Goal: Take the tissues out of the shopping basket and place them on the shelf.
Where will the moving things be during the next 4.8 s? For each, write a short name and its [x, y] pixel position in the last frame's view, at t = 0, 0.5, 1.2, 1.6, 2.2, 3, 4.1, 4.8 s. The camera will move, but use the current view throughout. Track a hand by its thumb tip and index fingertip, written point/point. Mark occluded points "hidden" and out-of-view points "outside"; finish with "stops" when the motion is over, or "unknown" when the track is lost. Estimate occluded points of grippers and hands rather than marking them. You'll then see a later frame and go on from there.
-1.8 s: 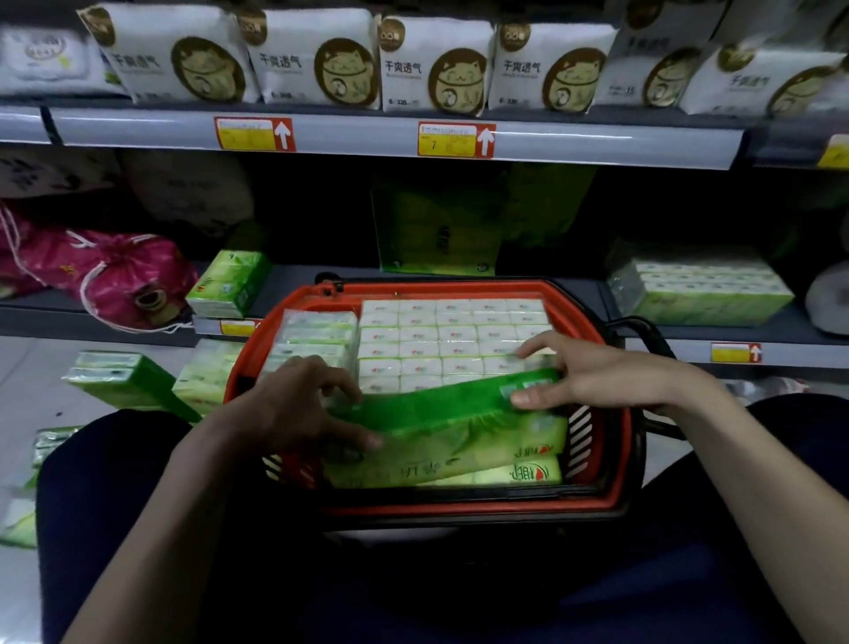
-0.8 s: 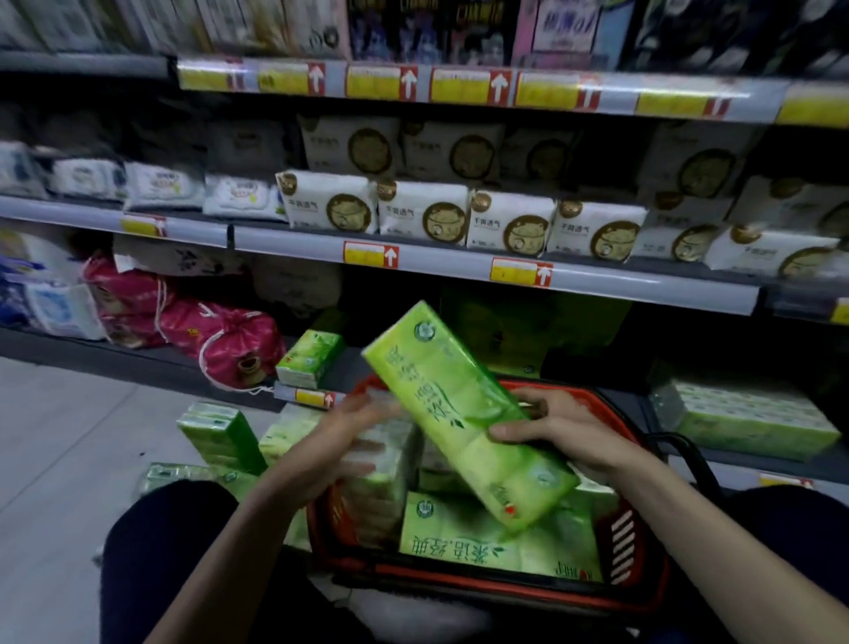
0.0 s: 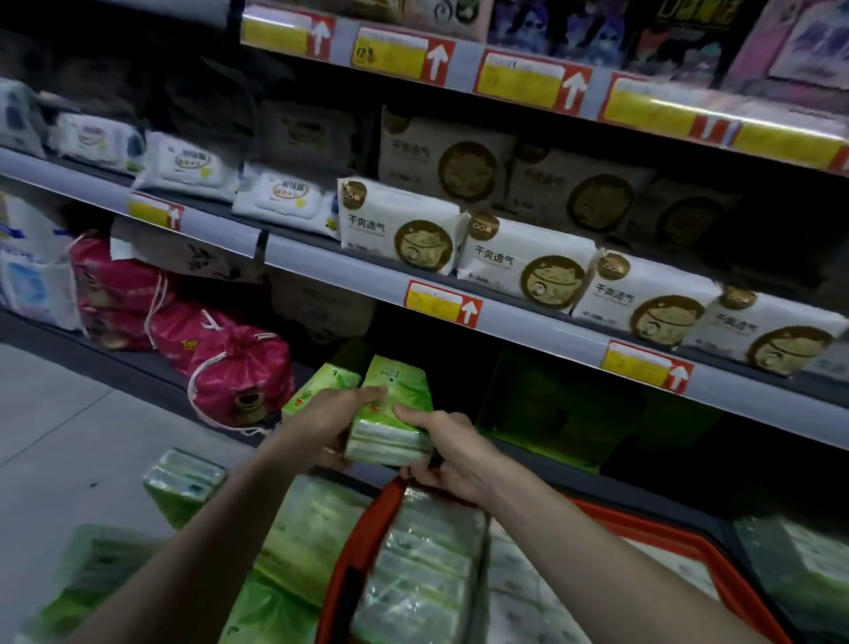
slim green pocket tissue pack: [391, 409] [380, 410] stops
left hand: [392, 387]/[378, 412] [357, 430]/[349, 435] [327, 408]/[333, 416] [334, 392]/[337, 405] [509, 458]/[504, 467] outside outside [513, 559]/[492, 529]
right hand: [390, 413]/[395, 433] [374, 421]/[379, 422] [374, 431]/[374, 425] [375, 423]/[381, 421] [540, 502]/[529, 500] outside outside outside/[763, 623]

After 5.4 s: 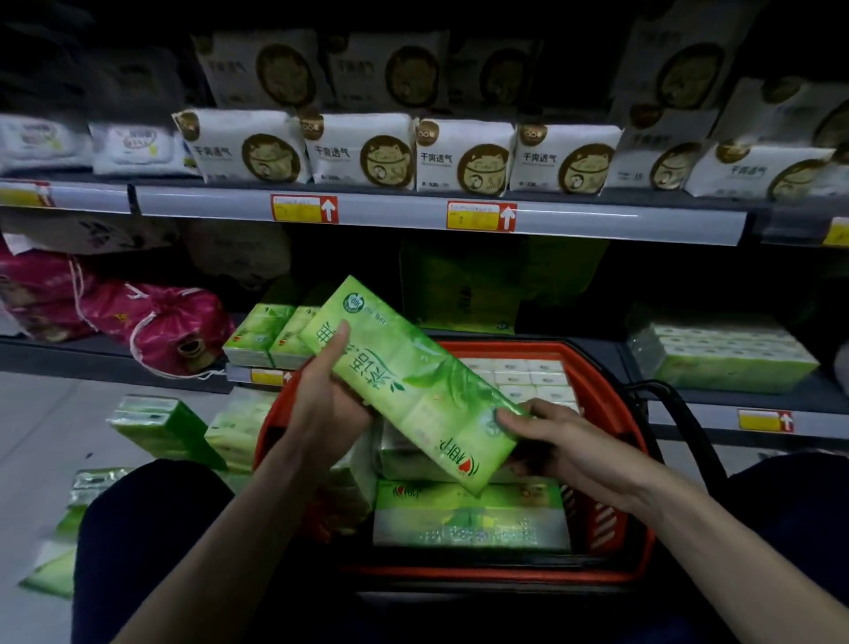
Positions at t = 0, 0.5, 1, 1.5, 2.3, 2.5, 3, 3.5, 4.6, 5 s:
slim green pocket tissue pack: [413, 384] [378, 374] [280, 308] [256, 307] [256, 316] stops
pale green soft tissue bundle: [241, 428] [241, 428] [241, 428] [241, 428] [241, 428] [241, 428] [241, 428] [241, 428] [244, 430] [196, 366]
left hand: [352, 328]/[379, 333] [339, 309]/[355, 327] [246, 293]/[254, 316] [217, 317]/[222, 323] [231, 333]/[226, 338] [235, 339]/[232, 339] [245, 340]/[233, 340] [235, 369]/[237, 350] [227, 451]/[253, 381] [187, 388]/[193, 315]
right hand: [491, 424]/[499, 430] [402, 390]/[398, 392] [276, 299]/[283, 316] [256, 298]/[286, 316] [257, 320]/[281, 322] [260, 324]/[281, 326] [260, 319]/[280, 320] [235, 359]/[249, 364] [276, 440]/[273, 383] [253, 375]/[209, 311]

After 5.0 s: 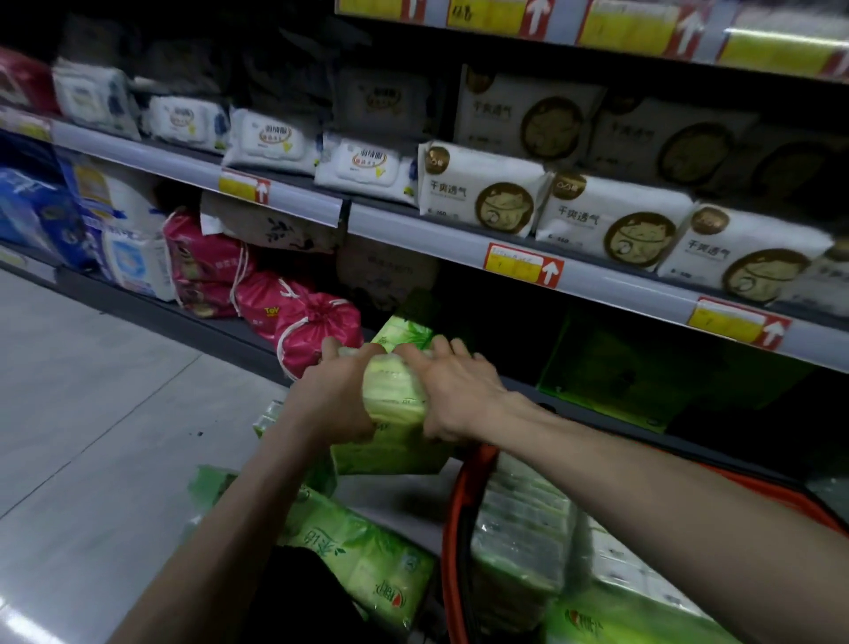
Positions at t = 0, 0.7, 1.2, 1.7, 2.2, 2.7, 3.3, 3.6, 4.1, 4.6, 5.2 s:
pale green soft tissue bundle: [390, 414] [752, 461] outside outside outside [836, 454] [811, 443] [798, 442] [755, 417] [748, 412] [784, 412]
left hand: [371, 433]/[385, 352] outside/[603, 394] outside outside outside [848, 433]/[779, 435] [731, 416]/[707, 427] [749, 472]/[743, 495] [726, 462]/[725, 459] [716, 467]/[705, 444] [801, 472]/[782, 458]
right hand: [438, 435]/[401, 350] [798, 520]/[822, 370] outside outside outside outside outside [819, 551]/[801, 552] [747, 498]/[727, 462] [741, 486]/[730, 443] [831, 492]/[807, 461]

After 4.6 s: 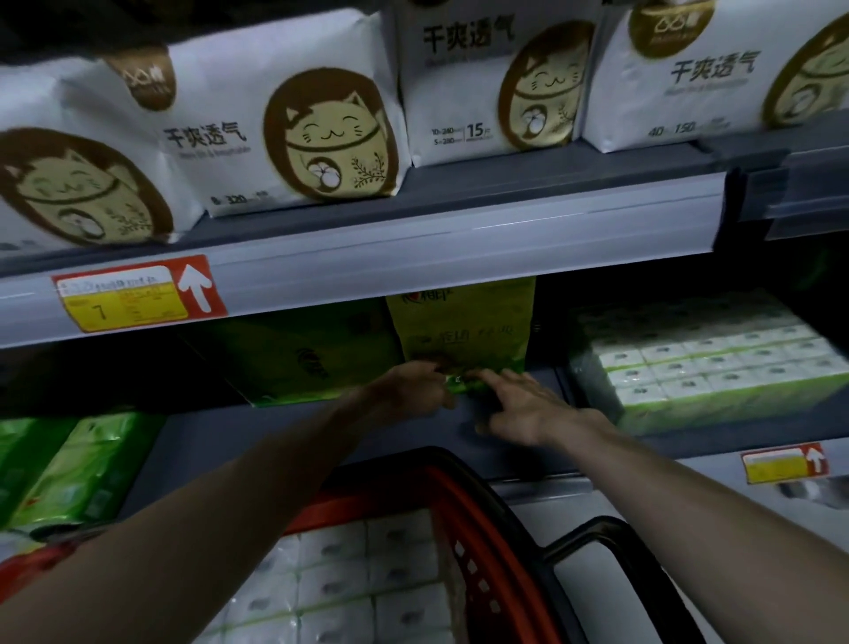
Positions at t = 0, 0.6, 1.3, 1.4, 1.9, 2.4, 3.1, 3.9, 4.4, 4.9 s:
large white-topped pocket tissue multipack: [342, 587] [342, 587] [342, 587] [342, 587] [321, 601] [309, 610] [300, 578] [312, 600] [597, 509] [747, 419]
left hand: [446, 414]/[446, 382] [390, 465]/[401, 431] outside outside outside outside outside outside [435, 602]/[486, 576] [827, 398]/[680, 331]
right hand: [474, 425]/[465, 370] [442, 469]/[443, 413] outside/[297, 587] outside/[283, 604] outside outside/[215, 643] [347, 628]/[375, 636] outside outside outside/[808, 428]

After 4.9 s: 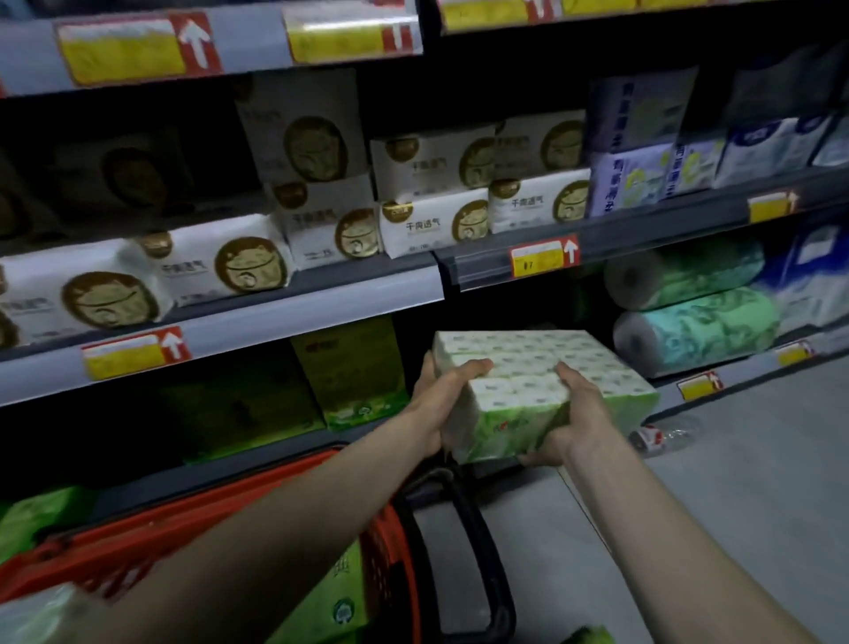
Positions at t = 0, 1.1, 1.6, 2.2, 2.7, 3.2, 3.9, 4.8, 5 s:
large white-topped pocket tissue multipack: [515, 392] [523, 349] [520, 339] [521, 349] stops
left hand: [496, 359]/[459, 344] [457, 371]/[492, 396] [448, 343]/[476, 369] [419, 376]/[441, 384] [194, 560]/[201, 509] [257, 503]/[278, 449] outside outside outside
right hand: [542, 358]/[521, 383] [572, 345]/[553, 354] [562, 328]/[546, 343] [466, 369]/[465, 379] [272, 546]/[288, 492] [370, 522]/[364, 468] outside outside outside

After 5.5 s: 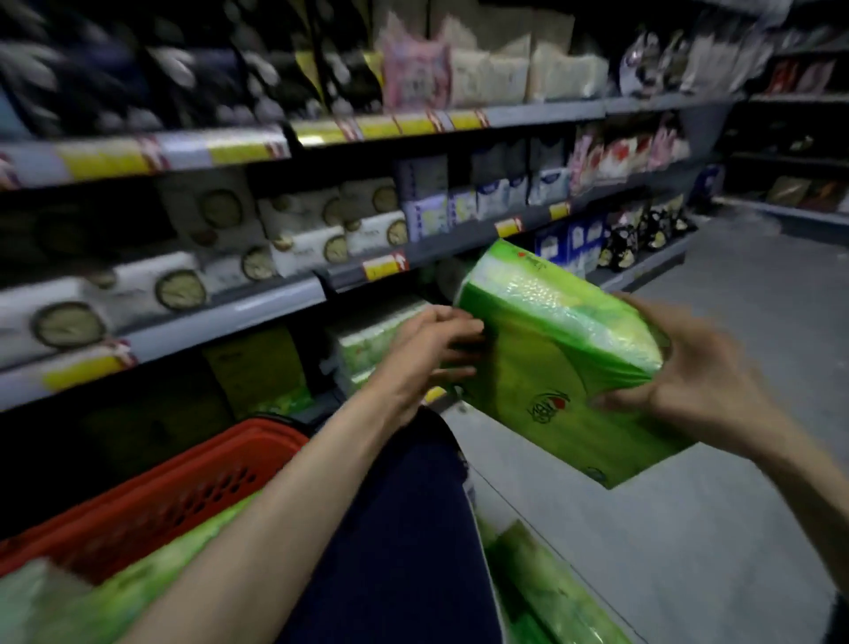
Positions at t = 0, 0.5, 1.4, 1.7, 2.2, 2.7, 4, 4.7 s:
bright green tissue six-pack: [568, 361] [15, 307] [15, 467] [62, 481] [93, 426] [113, 424] [134, 444] [81, 446]
left hand: [487, 328]/[477, 323] outside outside outside [31, 481]/[25, 487] [48, 453]/[58, 452] [66, 442]/[66, 476] [88, 532]/[66, 504]
right hand: [584, 405]/[606, 295] [174, 357]/[134, 148] [158, 488]/[108, 354] [161, 516]/[204, 385] [188, 424]/[195, 382] [177, 422]/[189, 409] [182, 394]/[224, 396] [184, 474]/[208, 447]

